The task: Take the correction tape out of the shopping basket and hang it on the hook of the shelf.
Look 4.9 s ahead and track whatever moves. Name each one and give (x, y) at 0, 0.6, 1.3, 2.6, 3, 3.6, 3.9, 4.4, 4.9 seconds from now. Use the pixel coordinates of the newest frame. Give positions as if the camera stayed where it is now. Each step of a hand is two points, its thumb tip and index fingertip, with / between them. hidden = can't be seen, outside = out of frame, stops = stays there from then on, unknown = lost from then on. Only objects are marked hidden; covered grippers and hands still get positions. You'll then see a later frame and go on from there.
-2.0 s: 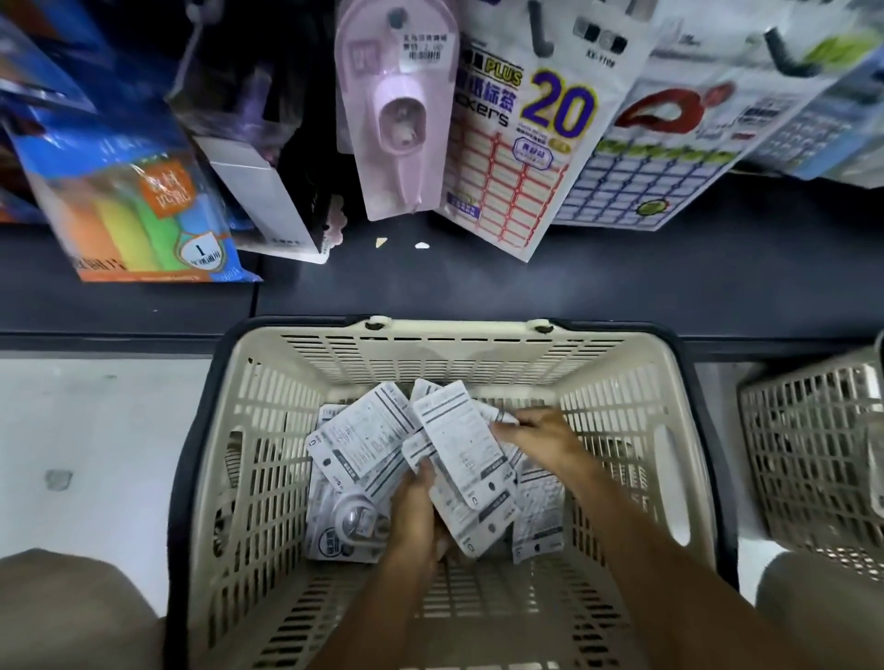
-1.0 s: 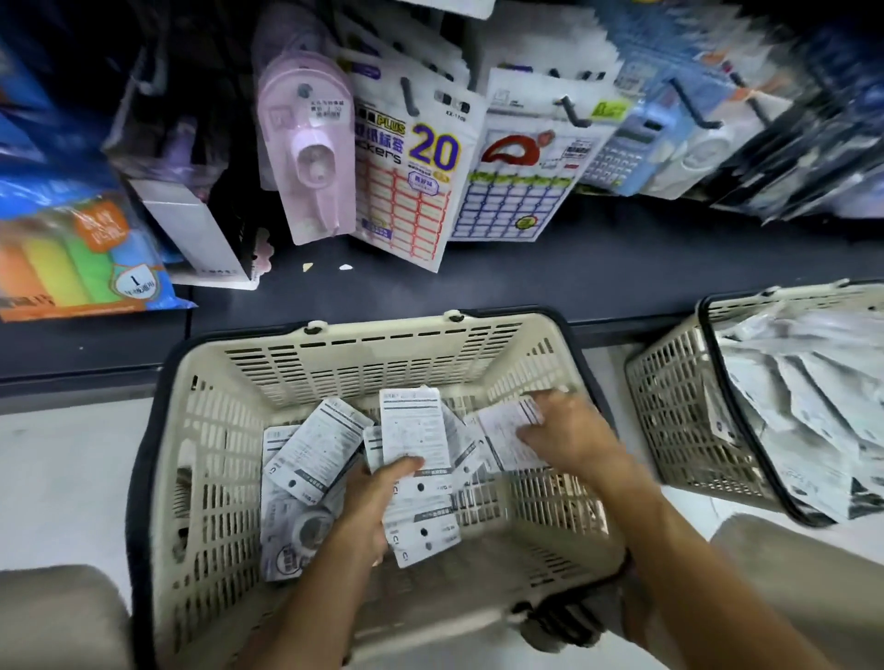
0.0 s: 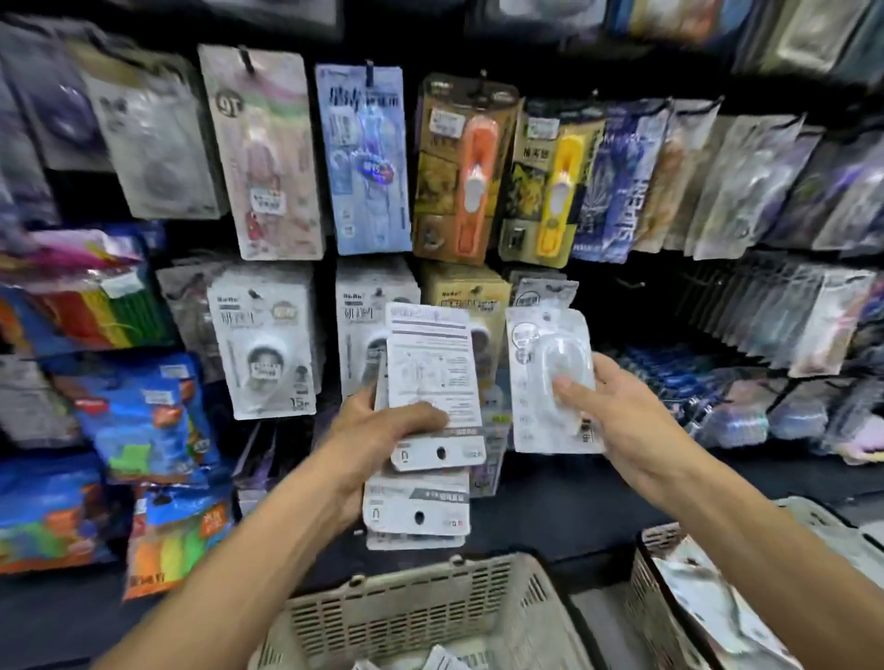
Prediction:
white correction tape pack: (552, 380) (559, 326) (613, 290) (597, 463) (611, 462) (575, 360) (590, 331) (545, 318) hidden
white correction tape pack: (434, 387) (452, 356) (453, 393) (504, 515) (506, 504) (467, 399) (468, 333) (499, 365) (533, 349)
white correction tape pack: (417, 486) (429, 444) (435, 471) hidden hidden hidden (468, 358) (497, 436) (472, 346)
left hand: (442, 425)/(430, 392) (465, 396)/(458, 365) (478, 395)/(467, 362) (512, 508)/(504, 493) (514, 503)/(514, 481) (485, 405)/(471, 360) (479, 369)/(472, 314) (516, 415)/(532, 395) (441, 349)/(480, 343)
right hand: (553, 373)/(549, 351) (575, 342)/(602, 340) (610, 329)/(618, 331) (603, 501)/(607, 470) (626, 481)/(623, 473) (591, 361)/(588, 369) (599, 342)/(595, 343) (546, 351)/(533, 371) (526, 369)/(523, 331)

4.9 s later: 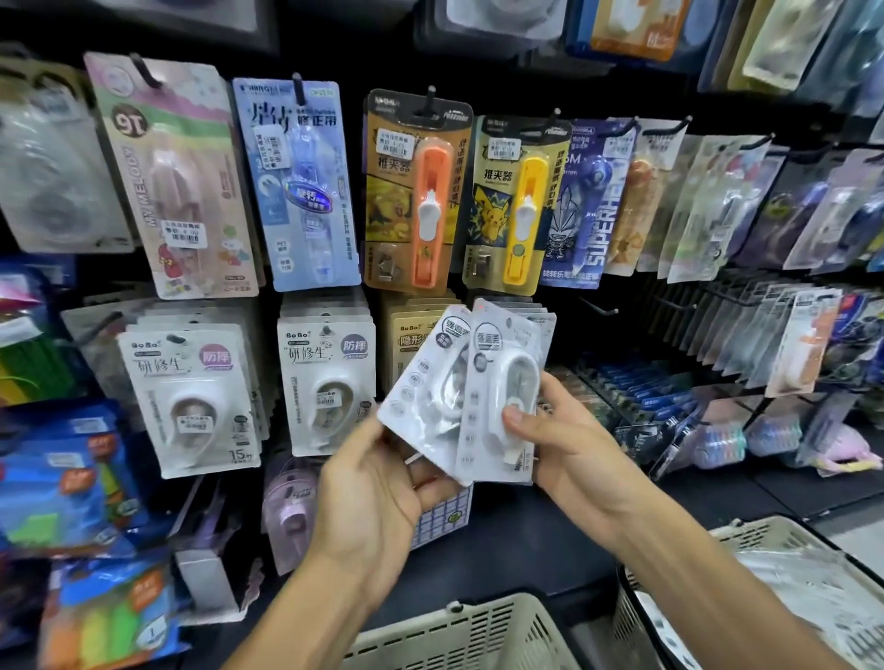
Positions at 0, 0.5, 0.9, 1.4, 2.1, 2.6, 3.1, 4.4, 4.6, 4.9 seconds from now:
white correction tape pack: (500, 398) (542, 374) (524, 344) hidden hidden hidden hidden hidden hidden hidden
white correction tape pack: (431, 394) (422, 382) (450, 382) (530, 378) (490, 336) stops
white correction tape pack: hidden hidden hidden hidden outside outside outside (523, 605) (542, 593) (556, 590)
white correction tape pack: hidden hidden hidden hidden outside outside outside (523, 522) (520, 475) (435, 431)
white correction tape pack: hidden hidden hidden hidden outside outside outside hidden hidden (373, 456)
white correction tape pack: hidden hidden hidden hidden outside outside outside outside outside (432, 607)
left hand: (395, 401)/(441, 389) (399, 397)/(398, 387) (438, 392)/(436, 381) (380, 395)/(380, 363) (383, 616)/(398, 605) outside outside (511, 664)/(494, 530) (508, 632)/(486, 496) (448, 570)/(418, 495)
right hand: (492, 421)/(490, 372) (543, 371)/(546, 348) (500, 390)/(527, 372) (547, 378)/(552, 359) (487, 526)/(478, 510) outside outside (528, 619)/(498, 587) (491, 598)/(484, 538) (543, 555)/(535, 526)

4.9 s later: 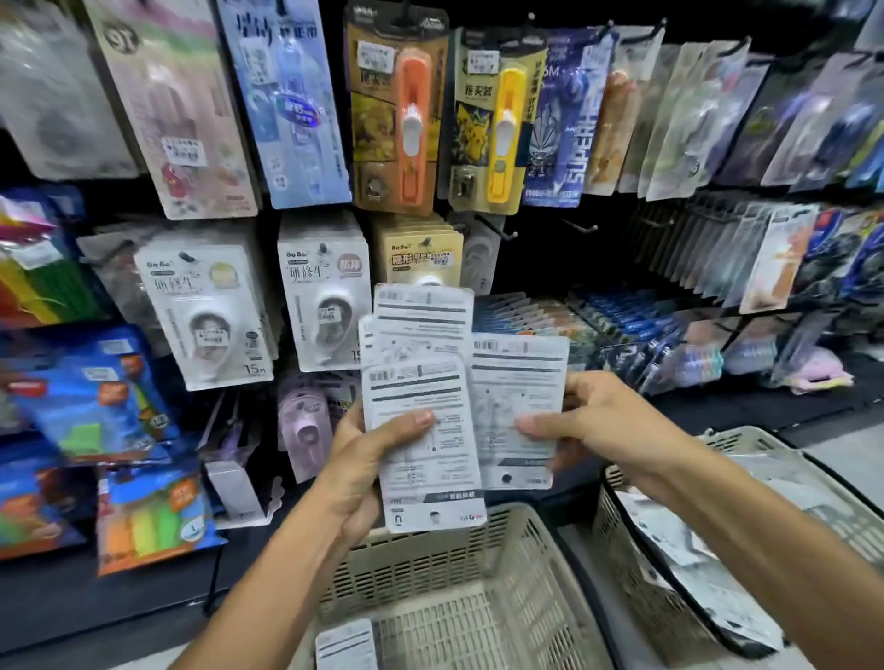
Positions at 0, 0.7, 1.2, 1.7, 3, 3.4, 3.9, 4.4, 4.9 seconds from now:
white correction tape pack: (517, 410) (529, 272) (532, 265) hidden hidden hidden hidden hidden hidden
white correction tape pack: (424, 325) (437, 277) (482, 262) (467, 275) (490, 243) (490, 243) hidden hidden hidden
white correction tape pack: (370, 338) (359, 272) (393, 243) (368, 254) (385, 194) (453, 319) (502, 263) (527, 271) (521, 272)
white correction tape pack: (423, 442) (389, 382) (417, 358) (405, 363) (405, 328) (395, 277) (400, 305) (401, 298) (407, 308)
left hand: (438, 434)/(413, 390) (404, 365)/(397, 331) (421, 334)/(425, 324) (410, 335)/(397, 314) (429, 319)/(406, 279) (403, 325)/(369, 243) (370, 302)/(372, 280) (367, 287)/(369, 264) (377, 296)/(380, 273)
right hand: (520, 426)/(513, 404) (539, 313)/(544, 281) (532, 286)/(543, 260) (484, 263)/(466, 263) (526, 290)/(538, 291) (458, 340)/(447, 288) (512, 263)/(518, 289) (546, 268)/(548, 284) (533, 273)/(532, 291)

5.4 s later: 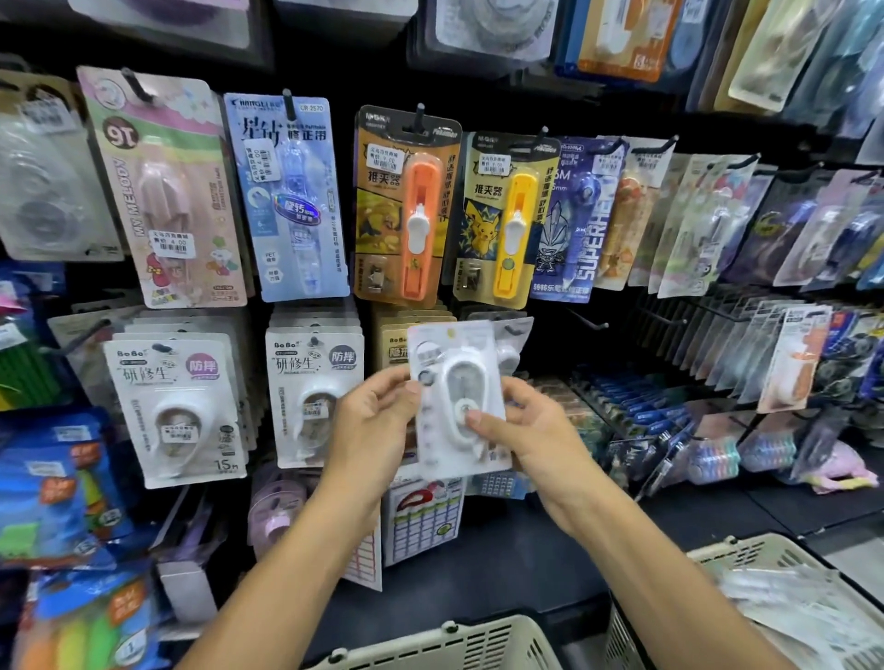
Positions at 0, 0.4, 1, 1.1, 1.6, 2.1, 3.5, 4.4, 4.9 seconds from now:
white correction tape pack: (459, 399) (542, 386) (535, 377) (539, 389) (499, 367) hidden hidden hidden hidden
white correction tape pack: hidden hidden hidden hidden outside outside (532, 397) (534, 393) (501, 374)
white correction tape pack: hidden hidden hidden hidden outside outside (421, 534) (424, 418) (475, 507)
left hand: (414, 385)/(422, 363) (406, 418)/(399, 361) (376, 428)/(333, 346) (370, 437)/(329, 355) (356, 513)/(361, 476) outside (451, 537)/(468, 526) (435, 414)/(448, 402) (476, 490)/(470, 446)
right hand: (474, 409)/(478, 384) (554, 393)/(544, 381) (549, 384)/(545, 376) (549, 390)/(545, 385) (490, 513)/(492, 500) outside (574, 434)/(560, 409) (548, 428)/(551, 434) (483, 516)/(483, 486)

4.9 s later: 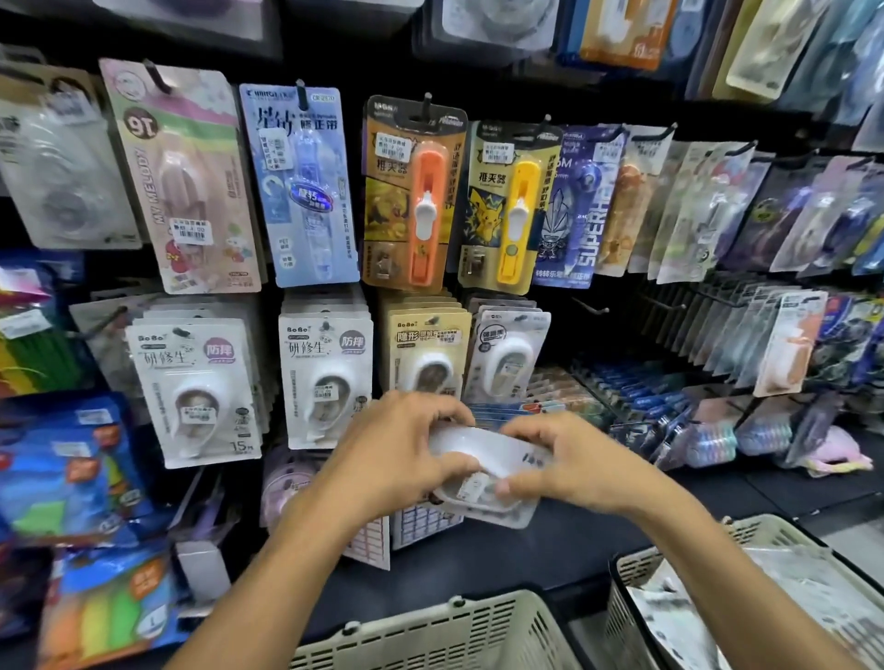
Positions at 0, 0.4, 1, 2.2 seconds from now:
white correction tape pack: (483, 474) (535, 372) (523, 397) (495, 351)
left hand: (483, 464)/(476, 423) (417, 410)/(403, 349) (414, 409)/(408, 352) (408, 437)/(407, 380)
right hand: (489, 489)/(489, 462) (545, 379)/(539, 382) (544, 400)/(539, 400) (507, 431)/(527, 431)

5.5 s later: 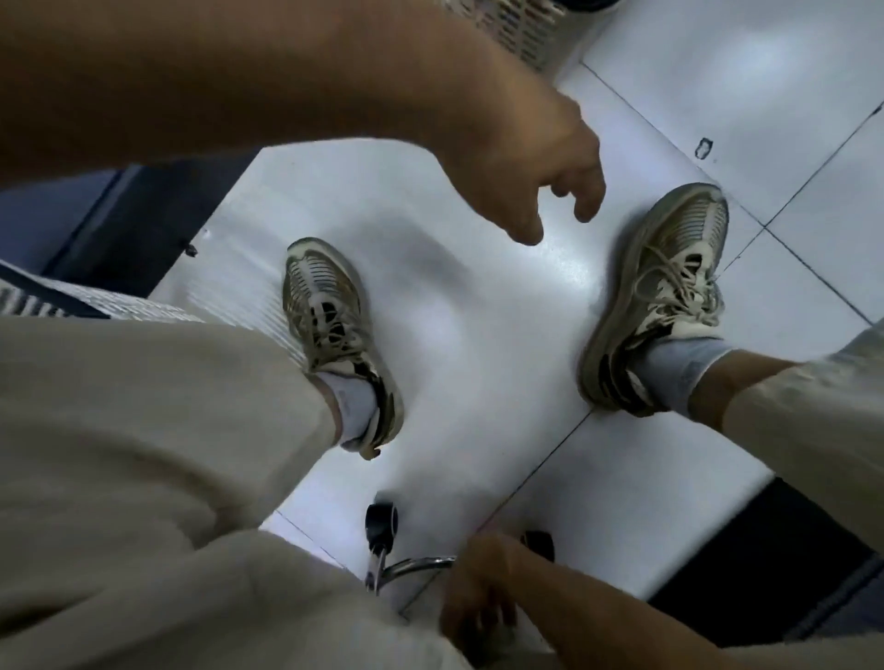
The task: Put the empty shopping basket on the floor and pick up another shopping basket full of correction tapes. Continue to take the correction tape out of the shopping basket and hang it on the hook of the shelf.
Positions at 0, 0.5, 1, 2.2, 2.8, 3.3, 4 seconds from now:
second beige shopping basket with black rim: (532, 28) (532, 28) (532, 28) outside (431, 34) outside outside

